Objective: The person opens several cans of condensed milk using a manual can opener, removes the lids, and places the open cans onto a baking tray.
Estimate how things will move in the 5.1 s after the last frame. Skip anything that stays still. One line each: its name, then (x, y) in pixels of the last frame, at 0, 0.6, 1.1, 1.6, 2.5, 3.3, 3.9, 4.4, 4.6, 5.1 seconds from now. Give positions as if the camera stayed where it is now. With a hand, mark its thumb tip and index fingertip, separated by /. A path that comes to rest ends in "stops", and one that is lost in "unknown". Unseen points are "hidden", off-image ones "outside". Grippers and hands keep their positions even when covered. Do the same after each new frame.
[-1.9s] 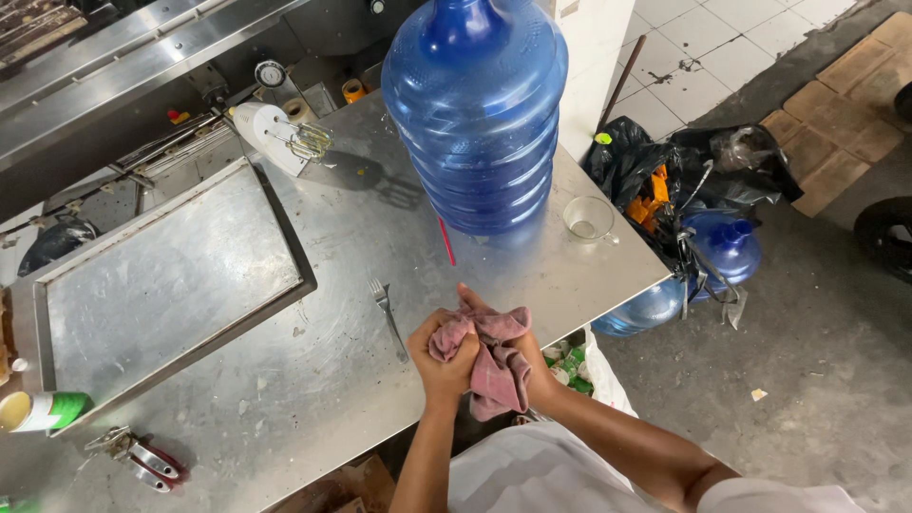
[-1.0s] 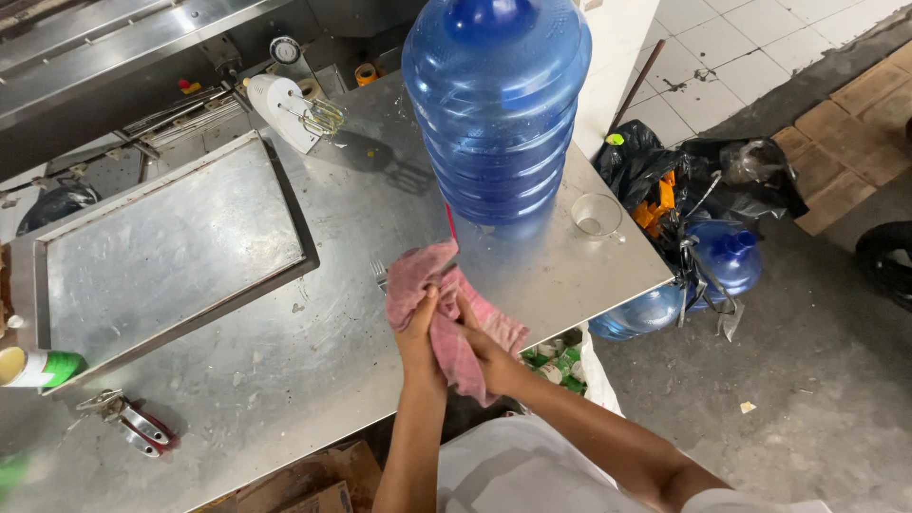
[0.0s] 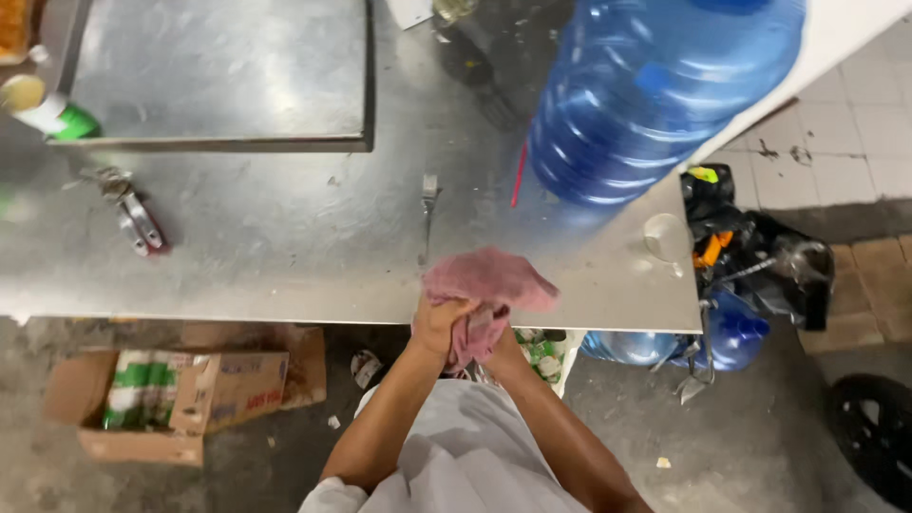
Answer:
pink cloth: (484, 292) (424, 305) (395, 252) (385, 224) stops
red-handled can opener: (130, 211) (130, 211) (130, 211) (130, 211) (153, 231) (200, 233) (211, 219) (204, 203) (159, 215) (207, 238)
green and white milk can: hidden outside outside outside (8, 214) (199, 263) (224, 260) (227, 255) (198, 257) (197, 267)
round metal can lid: hidden hidden hidden outside outside (129, 243) (163, 243) (164, 240) (124, 238) (128, 243)
left hand: (482, 309)/(476, 299) (451, 357)/(430, 278) (187, 340)/(175, 299) outside outside (176, 279)/(176, 246) (209, 269)/(199, 247) (208, 271)/(201, 237) (170, 277)/(171, 231) (181, 260)/(172, 240)
right hand: (446, 323)/(449, 339) (460, 311)/(461, 274) (372, 265)/(412, 239) (288, 234)/(309, 199) (131, 247)/(147, 234) (217, 250)/(206, 237) (216, 217)/(224, 217) (210, 209)/(214, 215) (158, 228)/(168, 210) (200, 253)/(222, 249)

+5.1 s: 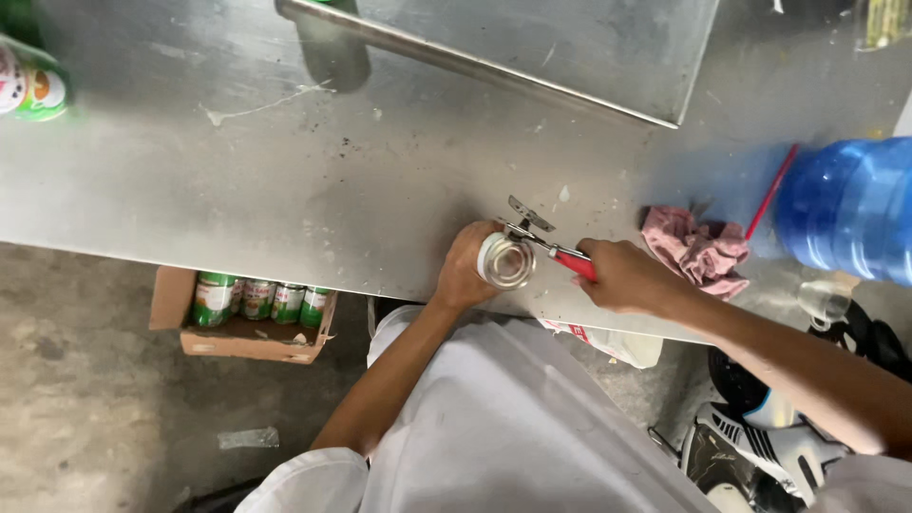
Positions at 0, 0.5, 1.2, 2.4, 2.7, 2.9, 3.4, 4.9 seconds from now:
red-handled can opener: (556, 251) (533, 233) (555, 238) (594, 254) (609, 247) (609, 260) (585, 237) (587, 250)
green and white milk can: (503, 261) (499, 262) (521, 266) (543, 260) (550, 261) (549, 267) (556, 267) (552, 276)
round metal can lid: (509, 262) (501, 260) (523, 266) (549, 260) (556, 262) (555, 266) (561, 268) (556, 278)
left hand: (527, 272)/(506, 238) (521, 266)/(507, 240) (538, 271)/(520, 242) (565, 272)/(540, 235) (565, 269)/(547, 235) (568, 278)/(553, 237) (572, 275)/(561, 253) (568, 279)/(550, 254)
right hand: (584, 291)/(582, 275) (593, 246)/(580, 231) (612, 258)/(609, 249) (628, 299)/(623, 291) (659, 287)/(651, 279) (655, 304)/(649, 297) (643, 258)/(641, 244) (643, 266)/(640, 257)

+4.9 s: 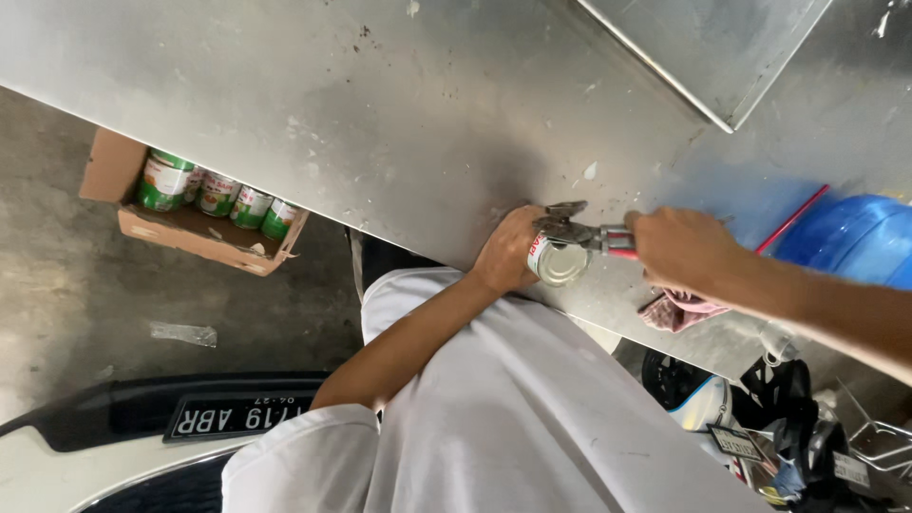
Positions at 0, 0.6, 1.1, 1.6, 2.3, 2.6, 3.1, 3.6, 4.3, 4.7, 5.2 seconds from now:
red-handled can opener: (598, 238) (616, 267) (597, 227) (644, 186) (636, 192) stops
green and white milk can: (554, 256) (562, 256) (567, 251) (565, 216) (559, 200) (559, 199) (568, 200) stops
round metal can lid: (561, 261) (571, 262) (572, 255) (572, 219) (575, 206) (588, 211) (593, 283) (608, 292) (668, 400) hidden hidden
left hand: (570, 264)/(558, 232) (575, 267)/(569, 224) (575, 250)/(572, 220) (551, 250)/(570, 192) (545, 237)/(572, 176) (547, 239)/(574, 179) (547, 235)/(572, 177) (497, 223)/(508, 176) (425, 304)/(419, 287) (409, 325)/(406, 319) (353, 371)/(332, 362)
right hand: (655, 271)/(653, 261) (638, 321)/(637, 315) (671, 231)/(656, 222) (630, 244)/(662, 223) (579, 249)/(588, 217) (600, 238)/(599, 241) (585, 312)/(584, 316) (591, 320)/(591, 324) (657, 417)/(659, 420) (602, 363)/(647, 379) (600, 349)/(611, 332)

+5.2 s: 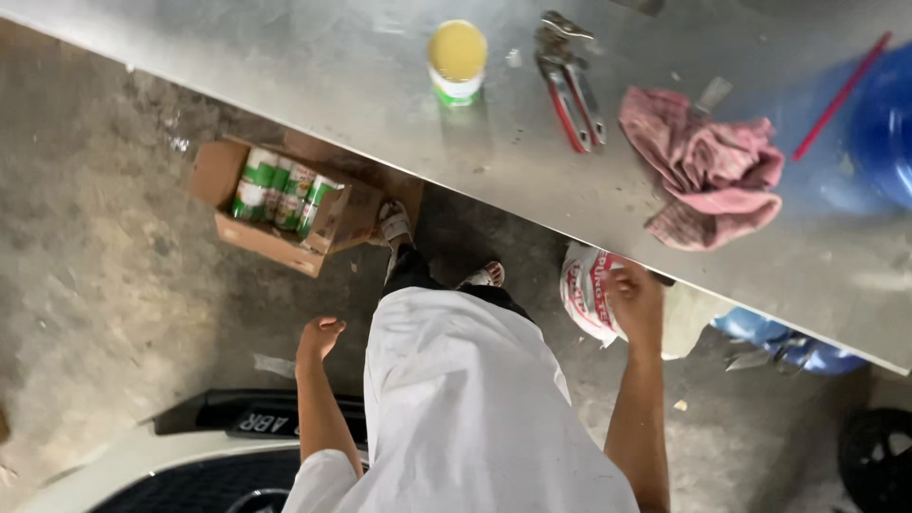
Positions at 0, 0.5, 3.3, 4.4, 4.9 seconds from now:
red-handled can opener: (567, 83) (567, 83) (567, 83) (543, 121) (455, 99)
green and white milk can: hidden hidden (266, 200) (388, 83) (403, 92)
round metal can lid: hidden hidden hidden (387, 81) (403, 92)
left hand: (352, 326)/(338, 323) (299, 293)/(296, 289) (281, 208)/(256, 196) (425, 112)/(382, 59) (431, 126)/(401, 71)
right hand: (610, 287)/(619, 264) (521, 140)/(565, 64) unknown

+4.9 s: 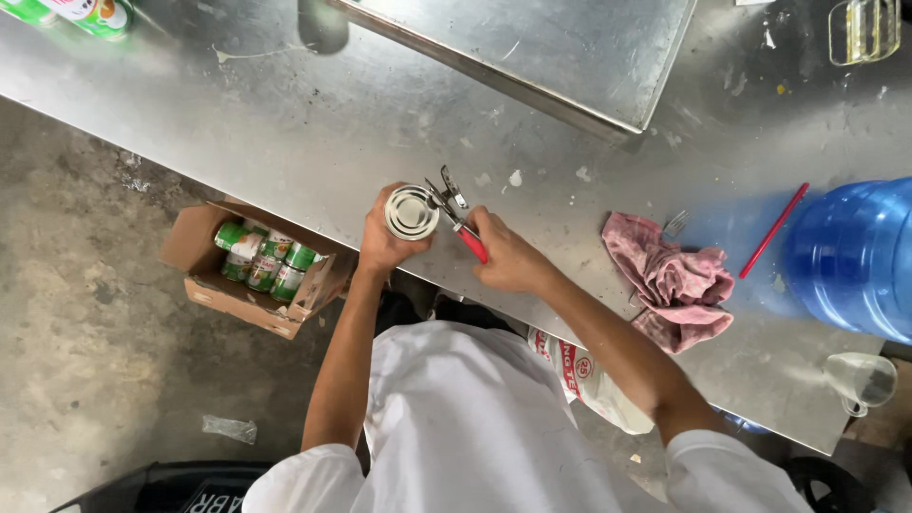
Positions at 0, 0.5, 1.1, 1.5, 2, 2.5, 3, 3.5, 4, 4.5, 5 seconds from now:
red-handled can opener: (459, 224) (424, 183) (447, 167) (387, 192) (449, 211) (429, 196) (448, 209) (489, 228) (468, 212) (471, 206) (489, 222)
green and white milk can: (410, 212) (405, 219) (413, 204) (391, 218) (389, 223) (392, 222) (406, 232) (425, 223) (424, 231) (436, 232) (441, 227)
round metal can lid: (410, 212) (406, 219) (415, 204) (394, 218) (395, 225) (397, 224) (410, 234) (432, 223) (430, 232) (441, 233) (447, 227)
left hand: (434, 244)/(409, 193) (416, 257)/(410, 214) (420, 241)/(409, 198) (384, 257)/(395, 196) (402, 231)/(389, 197) (400, 229)/(384, 193) (411, 230)/(407, 212) (438, 236)/(424, 203) (436, 234)/(423, 202) (446, 234)/(429, 207) (454, 235)/(433, 197)
right hand: (484, 283)/(471, 241) (461, 209)/(450, 199) (467, 178)/(472, 195) (403, 236)/(411, 202) (479, 248)/(484, 243) (468, 223)/(475, 211) (496, 223)/(492, 208) (513, 284)/(521, 283) (506, 242)/(514, 230) (515, 231)/(518, 227) (508, 281)/(519, 280)

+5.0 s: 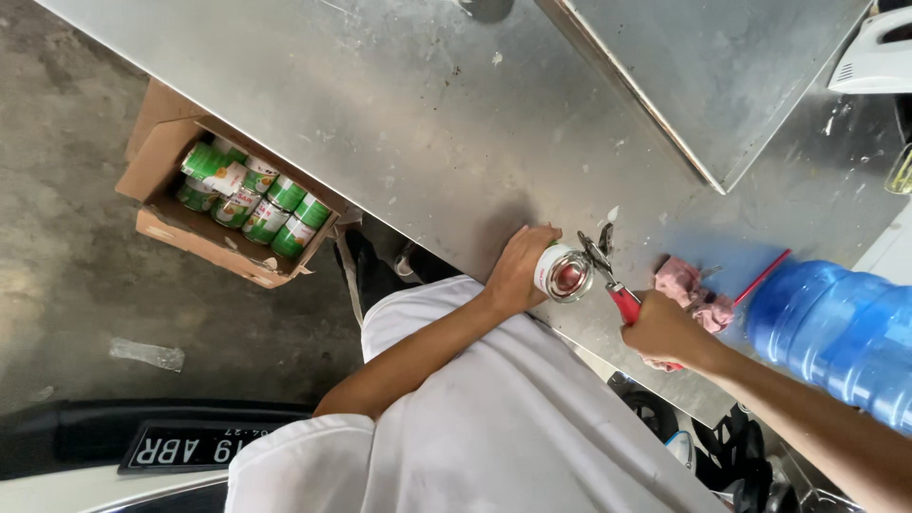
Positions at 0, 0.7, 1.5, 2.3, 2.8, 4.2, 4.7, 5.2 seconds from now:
red-handled can opener: (611, 282) (619, 264) (606, 252) (697, 274) stops
green and white milk can: (561, 274) (571, 262) (576, 272) (571, 251) (569, 252) (561, 251) (598, 245) (581, 241)
round metal can lid: (569, 276) (578, 266) (581, 274) (578, 252) (584, 258) hidden (614, 242) (625, 260)
left hand: (573, 285)/(561, 240) (548, 289)/(557, 236) (582, 285)/(575, 243) (564, 287)/(573, 227) (568, 291)/(572, 227) (558, 279)/(574, 231) (576, 255)/(579, 237) (558, 274)/(569, 213)
right hand: (630, 353)/(630, 347) (639, 327)/(645, 317) (665, 252)/(647, 237) (590, 298)/(618, 260) (579, 291)/(596, 265) (620, 258)/(609, 276) (570, 255)/(567, 264) (620, 282)/(619, 288)

